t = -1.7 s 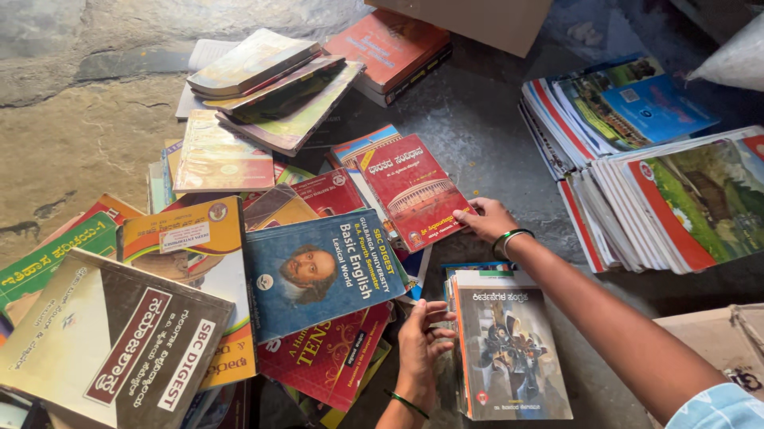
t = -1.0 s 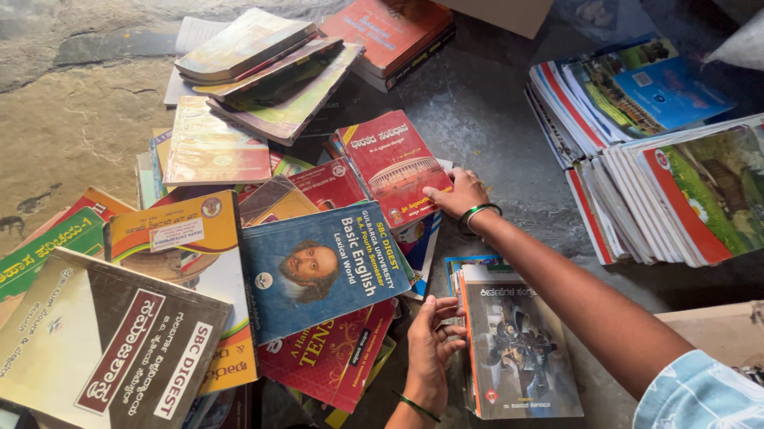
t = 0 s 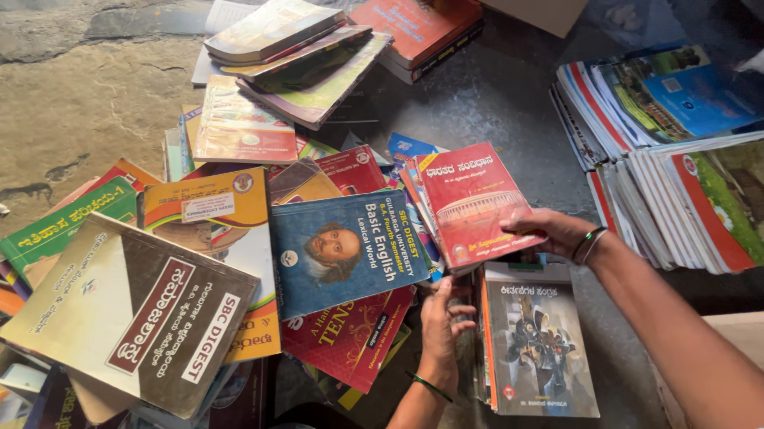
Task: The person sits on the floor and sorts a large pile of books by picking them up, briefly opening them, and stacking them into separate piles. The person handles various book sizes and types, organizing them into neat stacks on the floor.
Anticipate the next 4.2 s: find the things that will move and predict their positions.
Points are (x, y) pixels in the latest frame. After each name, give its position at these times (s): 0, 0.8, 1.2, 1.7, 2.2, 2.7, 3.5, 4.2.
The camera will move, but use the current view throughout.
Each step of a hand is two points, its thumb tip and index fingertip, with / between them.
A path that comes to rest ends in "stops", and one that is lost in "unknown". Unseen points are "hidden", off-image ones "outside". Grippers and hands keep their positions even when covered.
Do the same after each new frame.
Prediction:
stack of books with red parliament cover: (477, 205) outside hidden (680, 338) (613, 318) (553, 195) (585, 229) (585, 229)
stack of small books with grey illustrated cover: (540, 343) (540, 343) (540, 343) (540, 343) (540, 343) (544, 361) (551, 356) (564, 307)
left hand: (445, 282)/(457, 278) (516, 308)/(482, 269) (576, 362)/(546, 295) (539, 326)/(493, 292) (516, 308)/(486, 281) (518, 321)/(462, 278) (532, 343)/(458, 309) (548, 381)/(504, 300)
right hand: (507, 221)/(497, 224) (570, 306)/(566, 281) (571, 307)/(558, 272) (537, 315)/(538, 286) (546, 280)/(537, 273) (555, 200)/(549, 205) (553, 300)/(543, 297) (566, 361)/(588, 281)

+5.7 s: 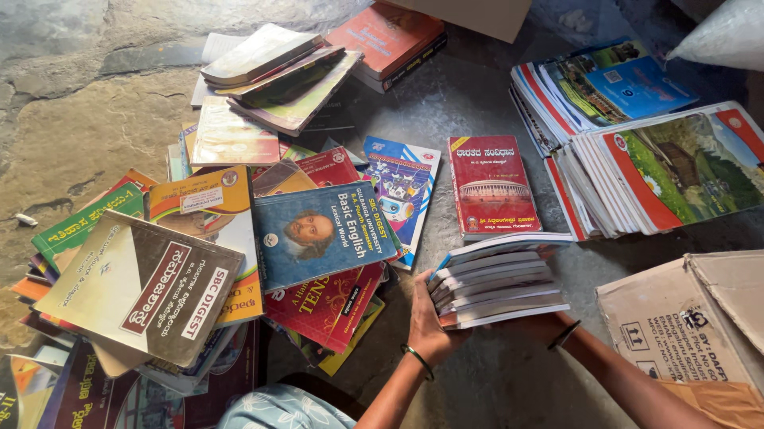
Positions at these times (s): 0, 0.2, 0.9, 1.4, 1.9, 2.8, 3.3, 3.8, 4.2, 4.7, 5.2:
stack of small books with grey illustrated cover: (498, 282) (498, 282) (489, 304) (473, 308) (487, 321) (489, 316) (493, 317) (485, 329) (494, 338) (492, 321) (467, 290)
colourful Quiz book: hidden hidden (470, 219) (528, 250) (513, 169) (489, 190) (479, 185) (488, 111) stops
left hand: (477, 322)/(435, 271) (476, 320)/(438, 269) (488, 343)/(464, 290) (473, 350)/(474, 314) (486, 353)/(467, 318) (489, 348)/(484, 321) (492, 351)/(477, 318) (467, 363)/(453, 336) (469, 373)/(450, 343) (486, 348)/(467, 314) (473, 315)/(458, 286)
right hand: (495, 320)/(493, 274) (498, 320)/(495, 272) (541, 300)/(512, 279) (564, 264)/(564, 253) (549, 167)/(544, 170) (493, 208)/(515, 218) (494, 216)/(498, 218) (512, 121)/(516, 131) (514, 155)/(528, 156) (513, 315)/(519, 311) (511, 320)/(506, 314)

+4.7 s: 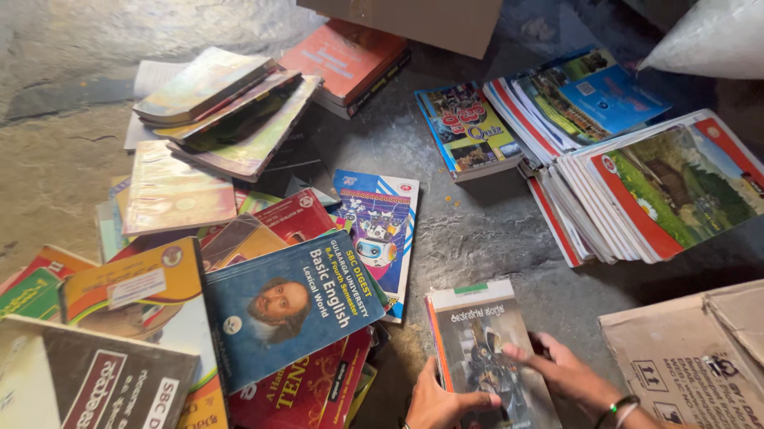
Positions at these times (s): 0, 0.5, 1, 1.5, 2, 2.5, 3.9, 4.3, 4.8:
stack of small books with grey illustrated cover: (492, 357) (462, 325) (510, 239) (526, 211) (524, 222) (503, 351) (496, 342) (492, 332) (499, 342)
left hand: (494, 399)/(465, 354) (475, 362)/(452, 324) (465, 329)/(453, 318) (468, 333)/(464, 326) (462, 329)/(457, 323) (475, 347)/(436, 330) (484, 376)/(456, 379) (477, 358)/(455, 366) (482, 360)/(452, 370)
right hand: (513, 347)/(516, 337) (511, 350)/(502, 341) (556, 259)/(546, 255) (557, 228)/(549, 231) (551, 246)/(545, 248) (540, 381)/(526, 373) (525, 207)/(514, 208) (470, 218)/(461, 219) (434, 255)/(436, 252)

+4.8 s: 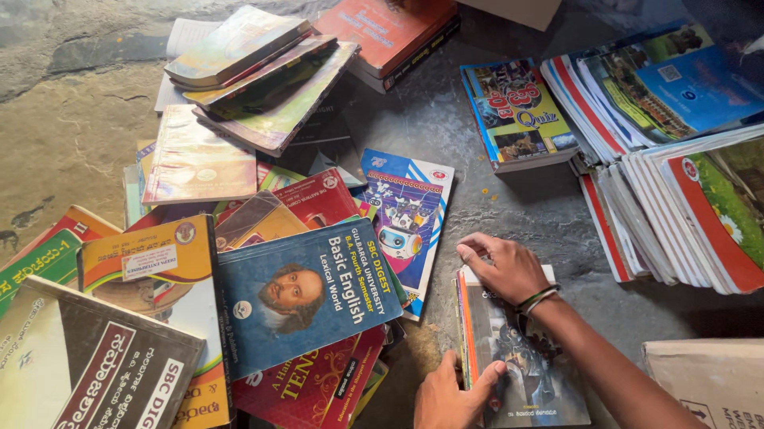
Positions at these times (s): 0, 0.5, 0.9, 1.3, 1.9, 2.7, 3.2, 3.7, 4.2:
stack of small books with grey illustrated cover: (523, 352) (524, 354) (523, 355) (537, 343) (554, 364) (545, 410) (529, 362) (525, 351) (459, 323)
left hand: (502, 368)/(467, 371) (506, 371)/(468, 371) (509, 366)/(463, 365) (516, 353)/(460, 341) (530, 398)/(476, 350) (537, 409)/(468, 311) (502, 383)/(453, 316) (499, 378)/(454, 319) (467, 348)/(449, 311)
right hand: (461, 250)/(464, 246) (467, 246)/(469, 247) (493, 241)/(488, 233) (558, 303)/(581, 280) (571, 300)/(554, 290) (530, 413)/(541, 293) (501, 381)/(499, 320) (504, 363)/(501, 317) (490, 370)/(498, 313)

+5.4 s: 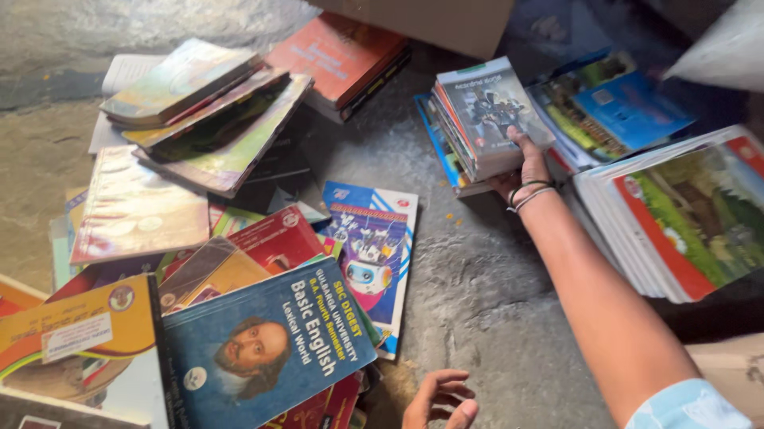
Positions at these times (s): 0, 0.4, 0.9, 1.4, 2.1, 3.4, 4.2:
blue Basic English book: (270, 348) (270, 348) (272, 349) (272, 392) (518, 386) outside outside
red Handbook of Tenses book: (328, 408) (328, 408) (328, 408) (328, 408) (276, 370) (491, 335) (514, 335)
purple-blue book with globe picture: hidden hidden hidden (283, 338) (283, 338) (283, 338) outside
left hand: (470, 405)/(460, 378) (474, 407)/(463, 380) (447, 381)/(433, 361) (451, 370)/(444, 356) (312, 402)/(232, 428) outside/(454, 390) (316, 421)/(324, 393)
right hand: (514, 125)/(506, 130) (500, 148)/(498, 149) (336, 300)/(348, 273) (363, 317)/(365, 293) (549, 286)/(530, 260) (507, 303)/(493, 299) (523, 286)/(523, 285)

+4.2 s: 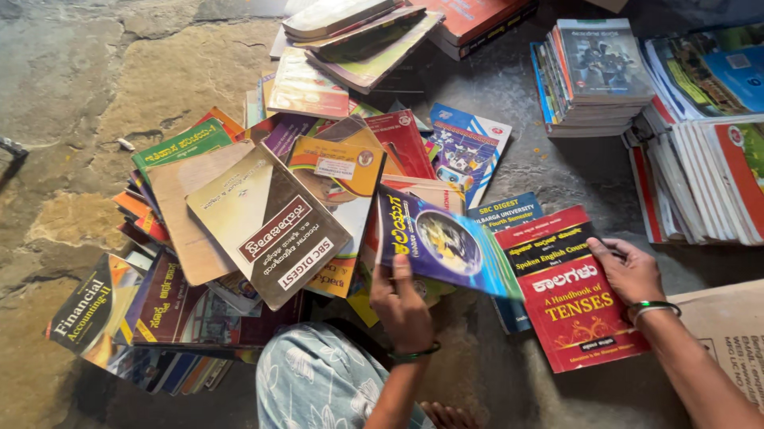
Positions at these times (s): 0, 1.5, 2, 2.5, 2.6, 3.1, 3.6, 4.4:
red Handbook of Tenses book: (571, 290) (546, 212) (546, 212) (546, 212) (546, 212) (546, 212) (546, 212) hidden
purple-blue book with globe picture: (444, 243) (563, 309) (497, 262) stops
Principles of Insurance book: (424, 197) (496, 228) (550, 288) (548, 286) (546, 287) (590, 250) (595, 252) (586, 247)
yellow-orange book with dome picture: (337, 203) (337, 203) (337, 203) (394, 230) (434, 244) (550, 288) (551, 287) (546, 290)
brown and cream SBC Digest book: (270, 224) (270, 224) (270, 224) (270, 224) (270, 224) (270, 224) (336, 243) (358, 237)
left hand: (398, 259)/(404, 250) (522, 250)/(522, 230) (487, 253)/(463, 216) (432, 233)/(432, 206) (474, 254)/(481, 228) (429, 257)/(427, 233) (377, 261)/(366, 219) (393, 246)/(386, 210)
right hand: (593, 241)/(594, 245) (572, 252)/(564, 246) (591, 251)/(572, 245) (571, 265)/(569, 250) (577, 260)/(572, 248) (581, 265)/(571, 252) (580, 264)/(572, 252) (573, 266)/(565, 254)

